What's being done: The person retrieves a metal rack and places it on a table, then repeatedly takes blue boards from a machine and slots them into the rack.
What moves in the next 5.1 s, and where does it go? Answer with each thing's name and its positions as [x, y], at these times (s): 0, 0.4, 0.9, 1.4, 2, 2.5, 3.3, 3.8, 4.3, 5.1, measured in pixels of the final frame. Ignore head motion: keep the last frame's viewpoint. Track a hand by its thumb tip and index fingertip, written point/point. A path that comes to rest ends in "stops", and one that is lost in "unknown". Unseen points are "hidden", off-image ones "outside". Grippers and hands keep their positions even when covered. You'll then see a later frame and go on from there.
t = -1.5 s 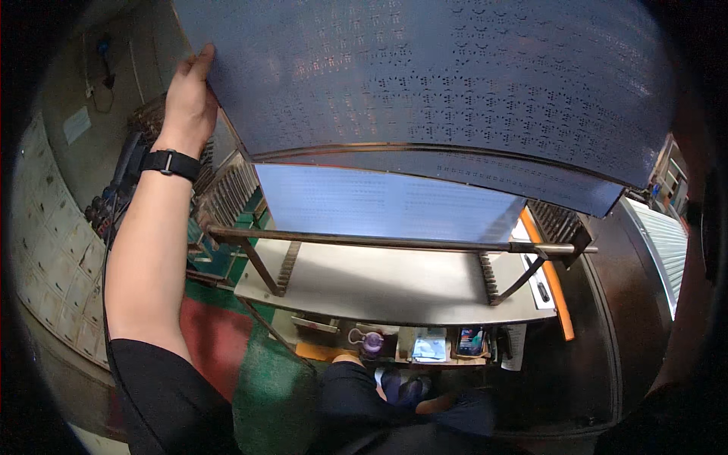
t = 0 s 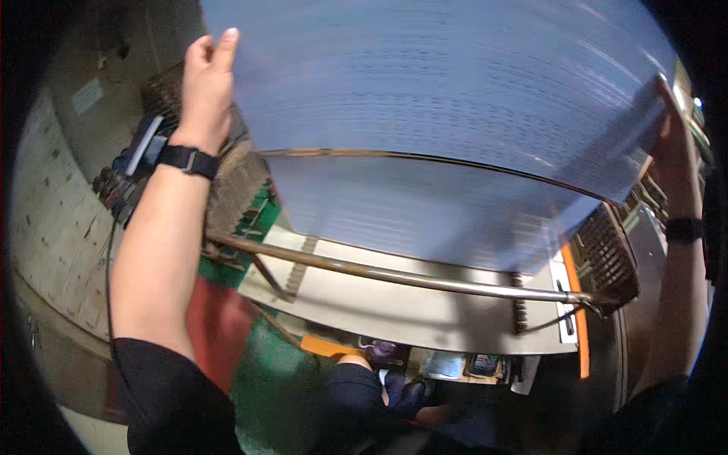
blue perforated board: [438, 57] [457, 66] [479, 80] [484, 70] [491, 25] [479, 20] [469, 53] outside hidden [459, 30]
left hand: [236, 29]/[227, 33] [227, 33]/[228, 31] [212, 55]/[219, 48] [234, 50]/[235, 62] [228, 4]/[219, 1] outside outside/[230, 3] outside unknown
right hand: [654, 104]/[653, 77] [659, 94]/[647, 84] [641, 81]/[626, 78] [651, 89]/[644, 81] unknown

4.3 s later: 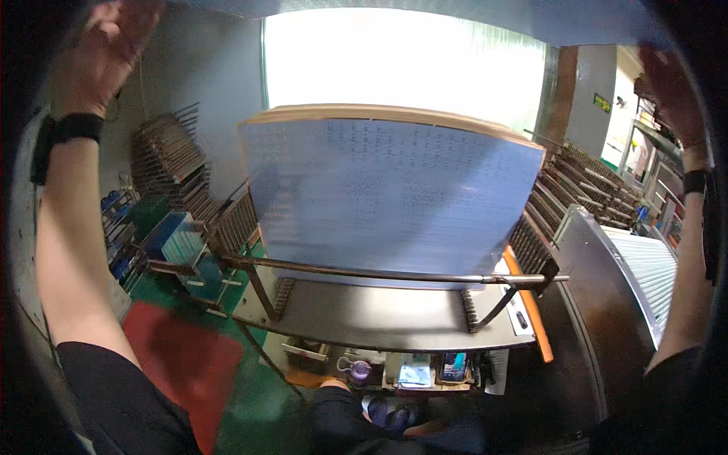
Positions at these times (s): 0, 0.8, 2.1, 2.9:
blue perforated board: [409, 5] [398, 112] [405, 133] [415, 210]
left hand: [113, 18]/outside [253, 155]/[253, 153] [250, 141]/[246, 147] [236, 142]/[233, 127]
right hand: [660, 63]/[647, 32] [565, 149]/[556, 143] [535, 159]/[534, 158] [533, 208]/[539, 192]

